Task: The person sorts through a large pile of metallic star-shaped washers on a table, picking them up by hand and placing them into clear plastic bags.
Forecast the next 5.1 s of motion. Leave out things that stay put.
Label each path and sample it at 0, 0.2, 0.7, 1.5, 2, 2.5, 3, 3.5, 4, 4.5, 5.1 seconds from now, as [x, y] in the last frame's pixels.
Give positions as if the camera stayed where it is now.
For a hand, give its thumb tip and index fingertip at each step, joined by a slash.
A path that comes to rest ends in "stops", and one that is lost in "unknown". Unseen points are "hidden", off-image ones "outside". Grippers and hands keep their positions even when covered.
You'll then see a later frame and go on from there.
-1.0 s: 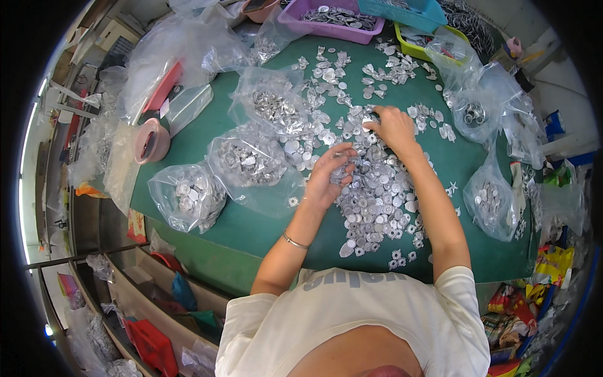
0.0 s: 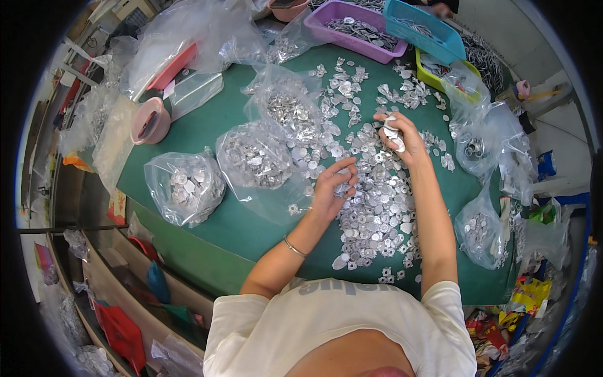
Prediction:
handful of silver metal discs: [342, 186] [343, 185] [343, 185] [322, 196] [305, 204] [176, 194] hidden hidden hidden hidden hidden
small interlocked silver metal pieces: hidden hidden hidden hidden hidden hidden hidden [366, 130] [373, 218] [385, 242] [388, 251]
left hand: [349, 175]/[354, 160] [350, 175]/[356, 159] [349, 173]/[355, 159] [356, 187]/[374, 187] [288, 188]/[305, 175] [155, 190]/[161, 173] [170, 205]/[163, 192] [345, 229]/[350, 213] [366, 223]/[366, 208] [371, 244]/[379, 236] [376, 255]/[383, 245]
right hand: [384, 121]/[384, 122] [373, 129]/[372, 122] [385, 127]/[379, 129] [357, 203]/[351, 188] [366, 221]/[363, 206] [351, 232]/[346, 228] [374, 154]/[374, 149] [367, 132]/[366, 132] [379, 224]/[376, 214] [394, 245]/[392, 234] [395, 253]/[389, 247]

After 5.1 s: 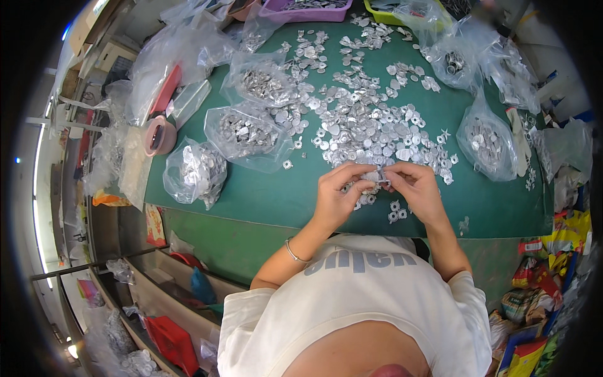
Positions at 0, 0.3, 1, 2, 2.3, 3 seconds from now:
small interlocked silver metal pieces: [379, 176] [375, 173] [378, 177] [383, 175] [388, 173] [403, 174]
left hand: [368, 184]/[370, 170] [363, 172]/[367, 169] [368, 173]/[372, 184] [370, 181]/[378, 169] [374, 176]/[384, 166] [387, 173]/[396, 167]
right hand: [387, 177]/[380, 173] [385, 178]/[384, 165] [386, 182]/[381, 167] [390, 179]/[386, 171] [397, 175]/[394, 168] [412, 174]/[411, 166]

